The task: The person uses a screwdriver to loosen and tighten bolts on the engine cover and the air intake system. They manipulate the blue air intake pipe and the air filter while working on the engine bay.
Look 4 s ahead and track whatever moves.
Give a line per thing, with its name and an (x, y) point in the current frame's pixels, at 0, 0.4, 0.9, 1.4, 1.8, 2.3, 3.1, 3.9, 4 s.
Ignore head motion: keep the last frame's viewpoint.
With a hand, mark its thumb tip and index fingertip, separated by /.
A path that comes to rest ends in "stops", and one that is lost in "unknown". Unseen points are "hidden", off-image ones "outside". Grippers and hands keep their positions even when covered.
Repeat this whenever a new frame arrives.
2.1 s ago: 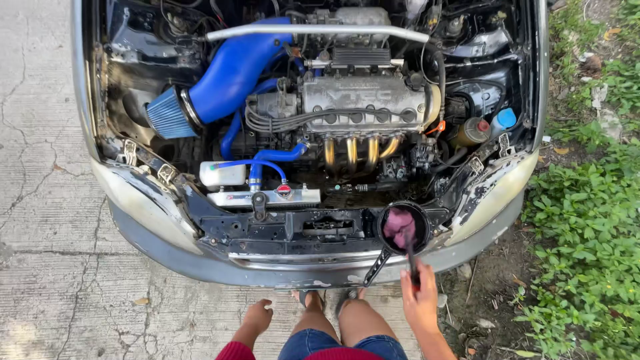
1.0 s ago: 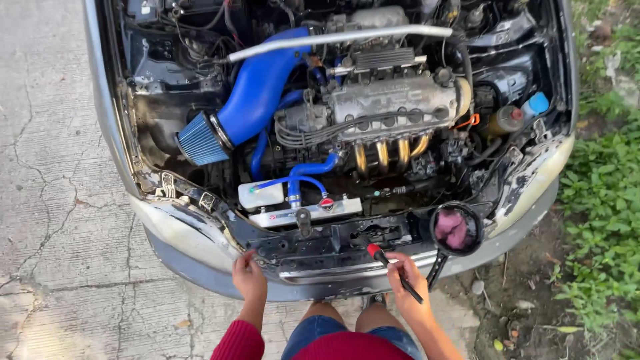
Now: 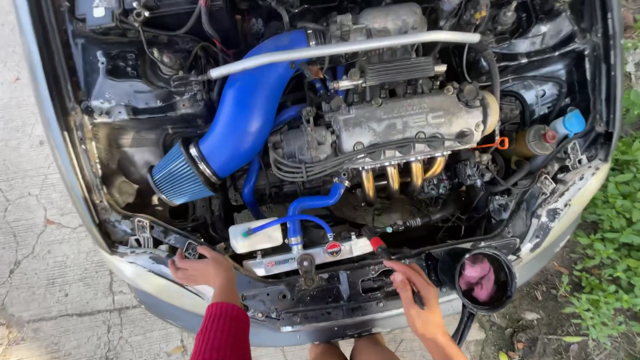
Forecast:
black detailing brush with red collar: (396, 270) (376, 201) (368, 88) (355, 93) (355, 88) (359, 86) (358, 86) (345, 88) (343, 86)
left hand: (196, 249)/(181, 251) (191, 238)/(169, 243) (194, 228)/(170, 238) (188, 230)/(162, 243) (290, 136)/(293, 127) (283, 159)/(276, 165) (277, 165)/(277, 178) (274, 160)/(277, 173) (274, 160)/(276, 173)
right hand: (398, 276)/(386, 264) (382, 211)/(377, 200) (371, 100)/(367, 94) (358, 110)/(352, 103) (360, 104)/(354, 97) (364, 100)/(357, 95) (371, 98)/(364, 98) (344, 72)/(345, 86) (338, 70)/(343, 84)

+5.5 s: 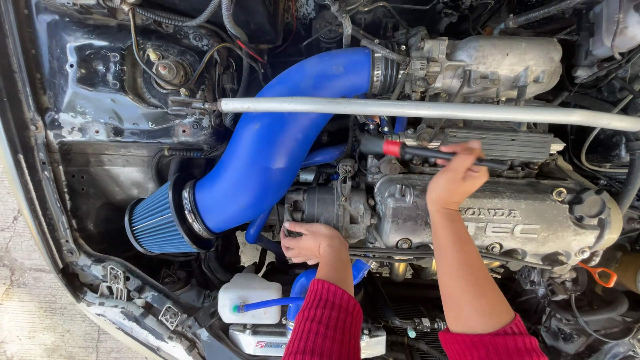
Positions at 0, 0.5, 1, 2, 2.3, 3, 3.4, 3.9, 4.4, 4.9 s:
black detailing brush with red collar: (430, 154) (388, 139) (396, 145) (404, 142) (407, 165) (380, 148) (337, 157) (358, 147) (366, 170) (416, 160)
right hand: (475, 143)/(442, 152) (377, 130)/(384, 136) (403, 125)/(395, 143) (414, 139)/(400, 147) (440, 149)/(413, 163) (377, 143)/(375, 148) (332, 148)/(336, 157) (354, 134)/(353, 141) (368, 188)/(359, 180) (414, 178)/(409, 170)

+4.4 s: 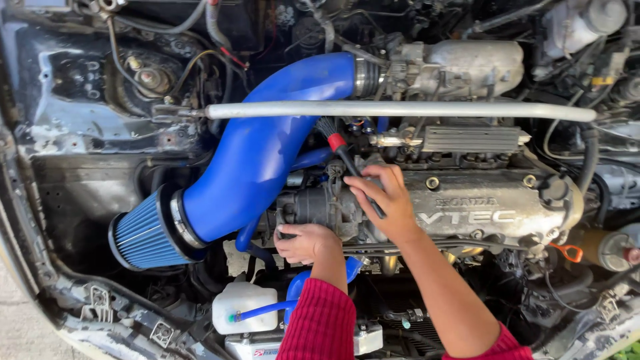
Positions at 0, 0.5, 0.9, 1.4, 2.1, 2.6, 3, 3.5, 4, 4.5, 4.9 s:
black detailing brush with red collar: (353, 170) (399, 158) (400, 156) (410, 162) (522, 190) (492, 165) (478, 165) (475, 168) (474, 167) (476, 167) (487, 163)
left hand: (278, 227)/(280, 236) (275, 226)/(274, 237) (375, 180)/(379, 170) (365, 164)/(369, 175) (363, 163)/(366, 181) (363, 165)/(370, 183) (360, 168)/(368, 184) (360, 170)/(364, 183) (365, 168)/(368, 183) (366, 167)/(369, 180) (365, 166)/(366, 177)
right hand: (356, 187)/(347, 180) (397, 176)/(392, 168) (397, 171)/(395, 164) (406, 174)/(402, 164) (550, 192)/(525, 196) (490, 155)/(494, 168) (496, 156)/(483, 167) (492, 156)/(478, 171) (487, 154)/(475, 169) (488, 151)/(474, 163) (493, 148)/(487, 166)

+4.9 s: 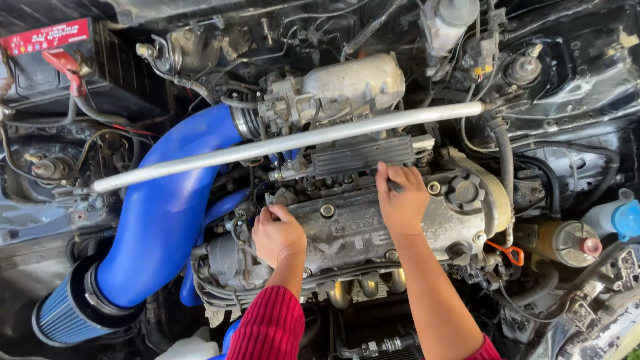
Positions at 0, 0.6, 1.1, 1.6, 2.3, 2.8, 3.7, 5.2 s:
black detailing brush with red collar: (386, 182) (358, 192) (355, 197) (380, 193) (379, 190) (377, 188) (411, 192) (428, 187)
left hand: (270, 208)/(279, 218) (271, 202)/(284, 219) (268, 206)/(280, 217) (318, 206)/(310, 211) (315, 201)/(310, 209) (315, 205)/(311, 210) (312, 206)/(309, 209) (311, 211)/(310, 213)
right hand: (387, 166)/(387, 185) (356, 181)/(357, 198) (346, 188)/(353, 201) (393, 174)/(377, 190) (372, 177)/(381, 190) (372, 175)/(373, 187) (404, 180)/(407, 182) (431, 173)/(431, 190)

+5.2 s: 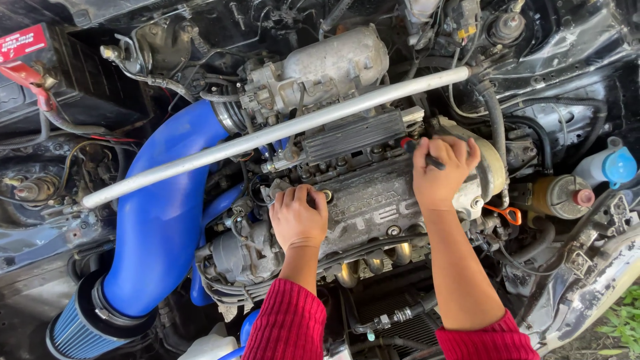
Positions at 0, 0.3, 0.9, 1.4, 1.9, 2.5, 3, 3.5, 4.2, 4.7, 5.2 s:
black detailing brush with red collar: (422, 154) (438, 153) (438, 109) (415, 110) (407, 107) (411, 123) (395, 126) (410, 102) (409, 118) (411, 108) (485, 117)
right hand: (424, 139)/(425, 156) (455, 142)/(446, 149) (425, 105)/(430, 103) (415, 112)/(425, 105) (389, 103)/(400, 109) (418, 125)/(418, 124) (408, 122)/(406, 127) (412, 105)/(413, 102) (397, 114)/(397, 104) (396, 100)/(403, 108) (512, 119)/(490, 120)

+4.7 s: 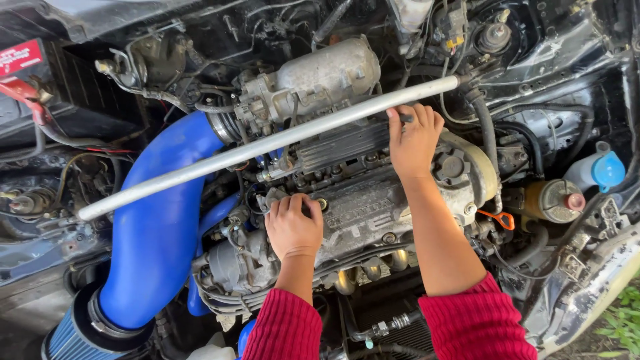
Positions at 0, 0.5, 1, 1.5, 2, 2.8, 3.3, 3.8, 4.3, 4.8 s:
black detailing brush with red collar: (404, 117) (475, 126) (418, 166) (421, 167) (413, 162) (411, 166) (419, 167) (413, 148) (424, 152) (390, 161)
right hand: (389, 109)/(396, 117) (502, 127)/(481, 128) (406, 159)/(403, 158) (415, 161)/(411, 162) (420, 159)/(413, 166) (401, 157)/(399, 162) (466, 158)/(444, 166) (404, 147)/(412, 146) (415, 142)/(423, 146) (401, 151)/(406, 157)

